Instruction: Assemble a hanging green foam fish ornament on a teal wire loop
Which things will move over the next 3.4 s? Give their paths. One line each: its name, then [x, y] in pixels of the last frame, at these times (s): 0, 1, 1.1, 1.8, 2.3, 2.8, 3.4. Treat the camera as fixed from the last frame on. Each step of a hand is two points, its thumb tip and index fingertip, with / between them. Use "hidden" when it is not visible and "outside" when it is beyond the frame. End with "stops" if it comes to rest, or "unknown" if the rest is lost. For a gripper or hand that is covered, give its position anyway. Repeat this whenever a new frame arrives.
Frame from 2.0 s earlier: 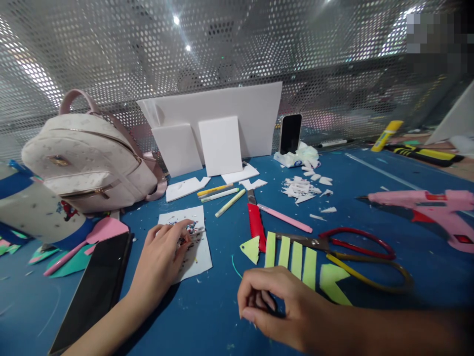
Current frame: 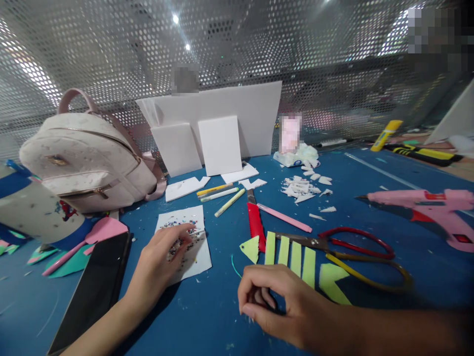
left hand: [183, 240]/[193, 228] [222, 293]/[216, 258] [223, 294]/[217, 258] [227, 290]/[219, 261] [228, 295]/[223, 265] stops
right hand: [245, 310]/[246, 314] [252, 300]/[253, 299] [251, 302]/[254, 299] [251, 298]/[251, 298] stops

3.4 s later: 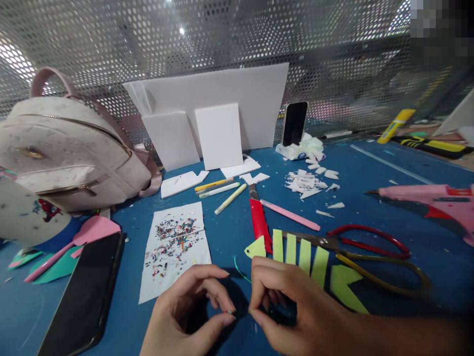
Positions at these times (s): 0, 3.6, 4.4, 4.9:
right hand: [261, 307]/[259, 311] [250, 349]/[248, 347] [251, 334]/[251, 337] [252, 332]/[250, 336]

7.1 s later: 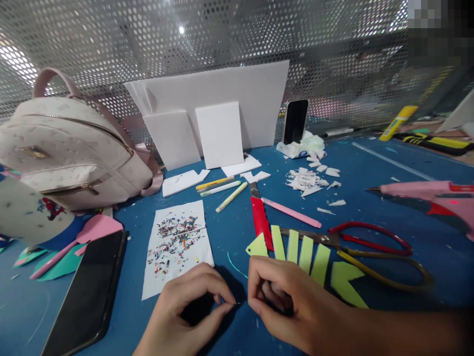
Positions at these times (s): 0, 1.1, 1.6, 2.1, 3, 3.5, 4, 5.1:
teal wire: [238, 270] [236, 260] [235, 268] stops
tiny bead: hidden hidden hidden hidden hidden hidden [176, 229] [235, 309]
right hand: [259, 308]/[261, 309] [261, 319]/[253, 313] [254, 344]/[247, 331] [250, 326]/[248, 332] [246, 323]/[247, 330] [247, 323]/[248, 331] [249, 322]/[249, 330] [260, 316]/[264, 317]

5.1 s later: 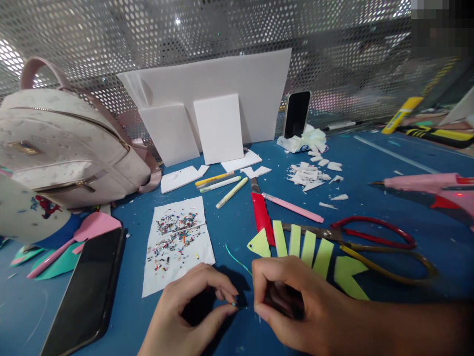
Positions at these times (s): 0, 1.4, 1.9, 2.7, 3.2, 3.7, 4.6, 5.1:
tiny bead: [237, 306] [239, 307] [242, 314] hidden hidden hidden hidden hidden
left hand: [235, 300]/[237, 301] [235, 301]/[236, 306] [236, 310]/[243, 320] [257, 346]/[243, 339] outside/[247, 353] outside/[244, 347] [171, 226]/[180, 204] [176, 231]/[188, 213]
right hand: [263, 312]/[267, 314] [265, 311]/[269, 315] [264, 316]/[268, 319] [257, 340]/[252, 335] [258, 322]/[248, 318] [259, 341]/[251, 340] [251, 310]/[249, 318] [252, 312]/[250, 319]

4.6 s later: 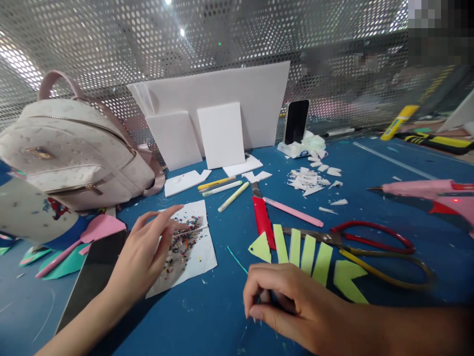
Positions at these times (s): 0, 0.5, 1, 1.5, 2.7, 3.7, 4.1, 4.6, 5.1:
left hand: [175, 228]/[184, 207] [179, 234]/[191, 216] [176, 228]/[181, 208] [173, 226]/[181, 213] [177, 228]/[186, 211] [198, 249]/[208, 230] [191, 241]/[203, 234] [198, 240]/[206, 238] [206, 234]/[206, 241]
right hand: [251, 311]/[250, 319] [253, 313]/[251, 320] [253, 314]/[253, 322] [253, 314]/[252, 321] [253, 317]/[254, 324] [253, 317]/[253, 322] [252, 316]/[253, 323] [252, 317]/[252, 325] [254, 322]/[255, 328]

